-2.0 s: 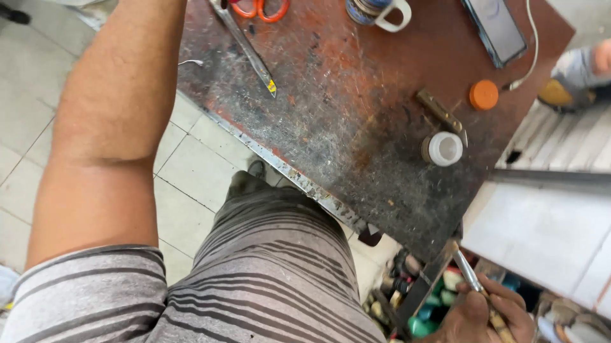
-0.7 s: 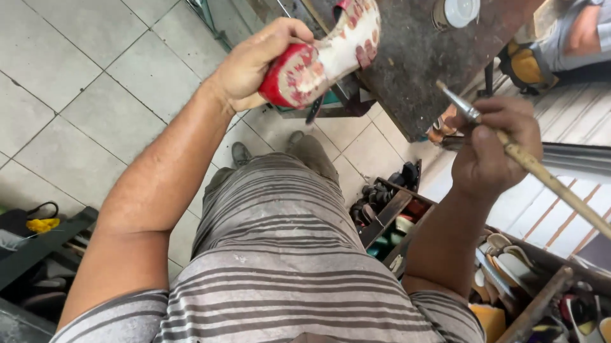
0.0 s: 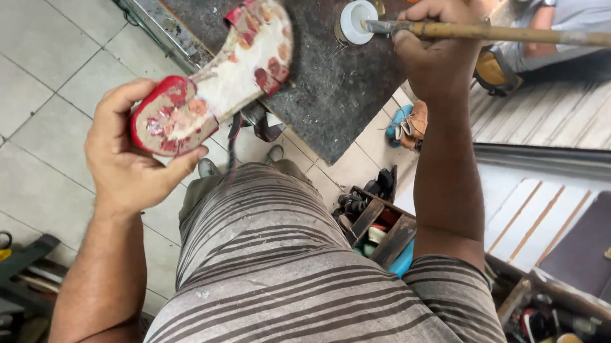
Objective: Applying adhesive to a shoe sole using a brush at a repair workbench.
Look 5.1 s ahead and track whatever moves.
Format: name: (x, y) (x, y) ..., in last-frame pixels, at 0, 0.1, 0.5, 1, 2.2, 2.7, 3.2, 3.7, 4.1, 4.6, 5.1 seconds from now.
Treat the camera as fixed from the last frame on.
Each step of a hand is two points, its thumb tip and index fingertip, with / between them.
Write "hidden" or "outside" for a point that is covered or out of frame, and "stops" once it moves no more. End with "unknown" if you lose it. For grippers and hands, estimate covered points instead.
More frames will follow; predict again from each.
long wooden-handled glue brush: (487, 33) (482, 14) outside (441, 47) (388, 111) (382, 118) (379, 145) (374, 98) (393, 106) (387, 116) (396, 161)
red sandal with stripped sole: (220, 88) (239, 99) (251, 107) (249, 96) (268, 97) (275, 97) (273, 91) (276, 88) (275, 91) (277, 86) (270, 73)
left hand: (201, 151)/(147, 85) (221, 160)/(170, 97) (243, 160)/(197, 102) (243, 146)/(203, 95) (262, 141)/(226, 102) (269, 140)/(238, 97) (268, 133)/(244, 95) (269, 137)/(244, 95) (263, 136)/(240, 97) (266, 123)/(247, 98) (264, 114)/(234, 86)
right hand: (403, 27)/(407, 22) (400, 22)/(403, 15) (388, 17)/(394, 8) (415, 25)/(416, 33) (309, 106)/(325, 103) (303, 115)/(321, 108) (295, 143)/(314, 135) (306, 108)/(328, 95) (315, 101)/(336, 93) (298, 123)/(326, 104) (292, 140)/(316, 136)

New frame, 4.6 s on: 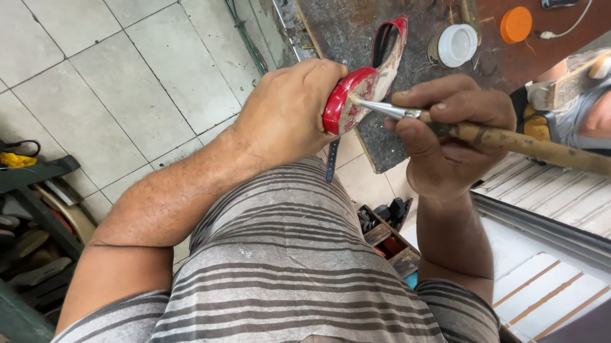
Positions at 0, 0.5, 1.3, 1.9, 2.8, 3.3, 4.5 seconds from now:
long wooden-handled glue brush: (506, 140) (497, 186) (517, 117) (517, 147) (546, 126) (489, 141) (451, 158)
red sandal with stripped sole: (372, 84) (371, 69) (374, 82) (378, 85) (371, 71) (340, 130) (322, 146)
left hand: (346, 115)/(340, 86) (348, 106)/(333, 71) (349, 120)/(342, 84) (351, 114)/(350, 84) (350, 110)/(330, 55) (309, 143)/(325, 109) (290, 147)/(315, 124)
right hand: (406, 121)/(442, 112) (390, 136)/(417, 139) (423, 107)/(456, 99) (414, 127)/(454, 120) (421, 100)/(434, 95) (392, 129)/(406, 131) (347, 150)/(369, 151)

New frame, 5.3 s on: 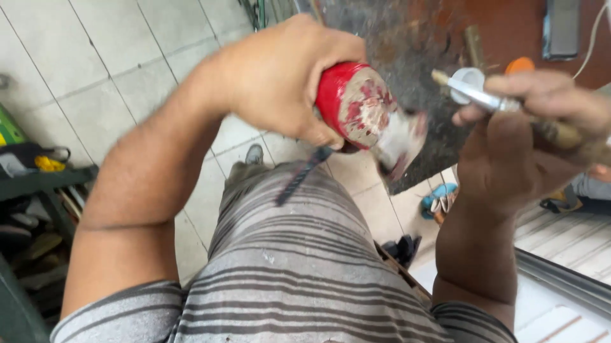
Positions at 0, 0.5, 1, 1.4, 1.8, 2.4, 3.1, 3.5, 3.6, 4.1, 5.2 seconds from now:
long wooden-handled glue brush: (563, 135) (515, 140) (494, 133) (485, 136) (476, 150) (491, 102) (490, 141) (527, 149) (520, 146) (460, 131) (598, 106)
red sandal with stripped sole: (377, 122) (380, 91) (374, 94) (373, 97) (375, 96) (384, 88) (378, 82) (345, 107) (320, 123) (332, 154) (323, 149)
left hand: (334, 143)/(352, 90) (350, 116)/(342, 85) (340, 123)/(342, 91) (346, 126)/(343, 90) (352, 129)/(345, 89) (342, 125)/(338, 91) (345, 118)/(346, 83) (306, 129)/(321, 71) (285, 128)/(314, 86) (304, 133)/(343, 127) (315, 96)/(330, 72)
right hand: (497, 108)/(530, 104) (425, 111)/(438, 118) (403, 112)/(418, 111) (399, 118)/(414, 119) (385, 135)/(402, 142) (412, 89)/(425, 92) (388, 133)/(405, 132) (439, 140)/(468, 130) (437, 134)/(464, 125) (377, 135)/(390, 138) (518, 86)/(529, 86)

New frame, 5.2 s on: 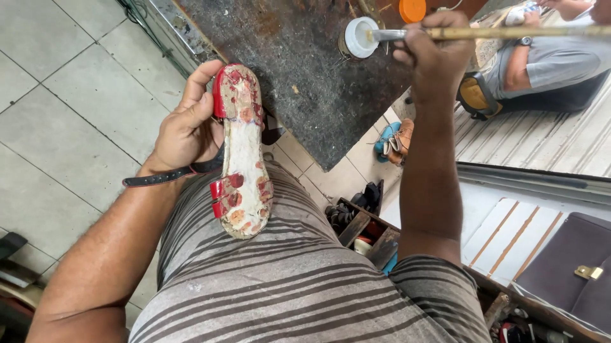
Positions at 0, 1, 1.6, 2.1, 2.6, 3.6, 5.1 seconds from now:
long wooden-handled glue brush: (482, 32) (361, 112) (356, 136) (357, 119) (361, 167) (384, 96) (381, 94)
red sandal with stripped sole: (243, 151) (265, 146) (261, 148) (262, 148) (259, 150) (259, 155) (249, 153)
left hand: (209, 98)/(219, 65) (238, 105)/(234, 64) (238, 108)/(233, 72) (245, 109)/(235, 68) (239, 104)/(241, 81) (243, 119)/(234, 63) (222, 114)/(228, 62)
right hand: (410, 29)/(420, 27) (286, 128)/(304, 118) (282, 146)/(302, 145) (280, 133)/(307, 119) (279, 178)/(299, 171) (293, 93)/(315, 90) (295, 110)/(313, 111)

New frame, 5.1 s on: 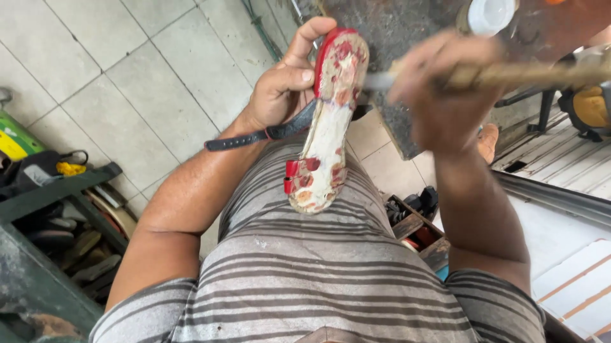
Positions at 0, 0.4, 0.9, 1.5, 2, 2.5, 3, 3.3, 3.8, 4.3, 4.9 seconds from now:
long wooden-handled glue brush: (506, 74) (498, 41) (516, 125) (497, 184) outside outside outside (561, 147) (524, 152) (546, 121) (532, 179)
red sandal with stripped sole: (329, 124) (335, 123) (364, 108) (348, 85) (349, 74) (381, 92) (393, 94) (391, 113) (374, 134) (380, 140) (394, 134)
left hand: (314, 79)/(329, 27) (331, 72)/(351, 23) (375, 70)/(387, 19) (330, 127)/(326, 83) (324, 122)/(335, 111) (347, 152)/(362, 114) (371, 157)/(378, 112) (370, 158)/(381, 119) (351, 177)/(365, 143) (352, 184)/(368, 154) (375, 174)/(387, 139)
right hand: (394, 82)/(417, 85) (393, 62)/(428, 42) (402, 112)/(424, 110) (377, 102)/(391, 107) (539, 9)/(528, 17) (535, 5)/outside outside/(593, 17) (449, 148)/(483, 140) (426, 127)/(434, 143) (435, 101)/(453, 106) (428, 162)/(446, 173)

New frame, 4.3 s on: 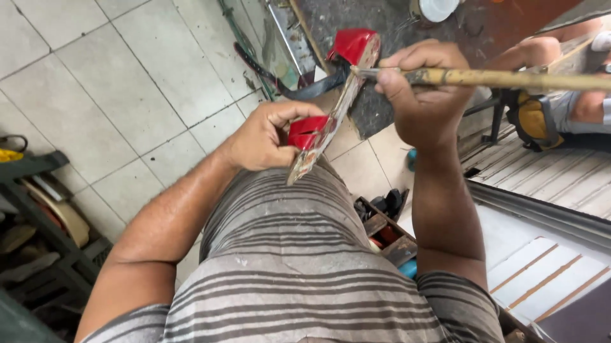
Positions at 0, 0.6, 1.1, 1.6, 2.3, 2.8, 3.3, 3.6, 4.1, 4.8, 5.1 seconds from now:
long wooden-handled glue brush: (492, 78) (477, 130) (487, 119) (474, 138) (509, 176) (504, 174) (505, 121) (508, 80) (479, 98) (498, 131) (508, 160)
red sandal with stripped sole: (338, 103) (351, 94) (356, 98) (358, 96) (374, 87) (368, 94) (359, 108) (354, 107) (357, 108) (366, 101) (370, 99)
left hand: (308, 149)/(325, 117) (331, 138)/(343, 99) (333, 137)/(349, 96) (343, 136)/(351, 91) (356, 128)/(372, 83) (344, 132)/(365, 92) (339, 146)/(355, 113) (326, 150)/(348, 118) (327, 149)/(350, 117) (336, 136)/(359, 96) (351, 131)/(368, 91)
right hand: (391, 58)/(407, 63) (380, 116)/(398, 128) (392, 109)/(411, 108) (378, 132)/(400, 137) (406, 151)/(434, 152) (408, 142)/(420, 148) (413, 95)/(430, 106) (410, 66)/(428, 73) (395, 115)/(414, 110) (405, 128)/(427, 133) (401, 149)/(426, 148)

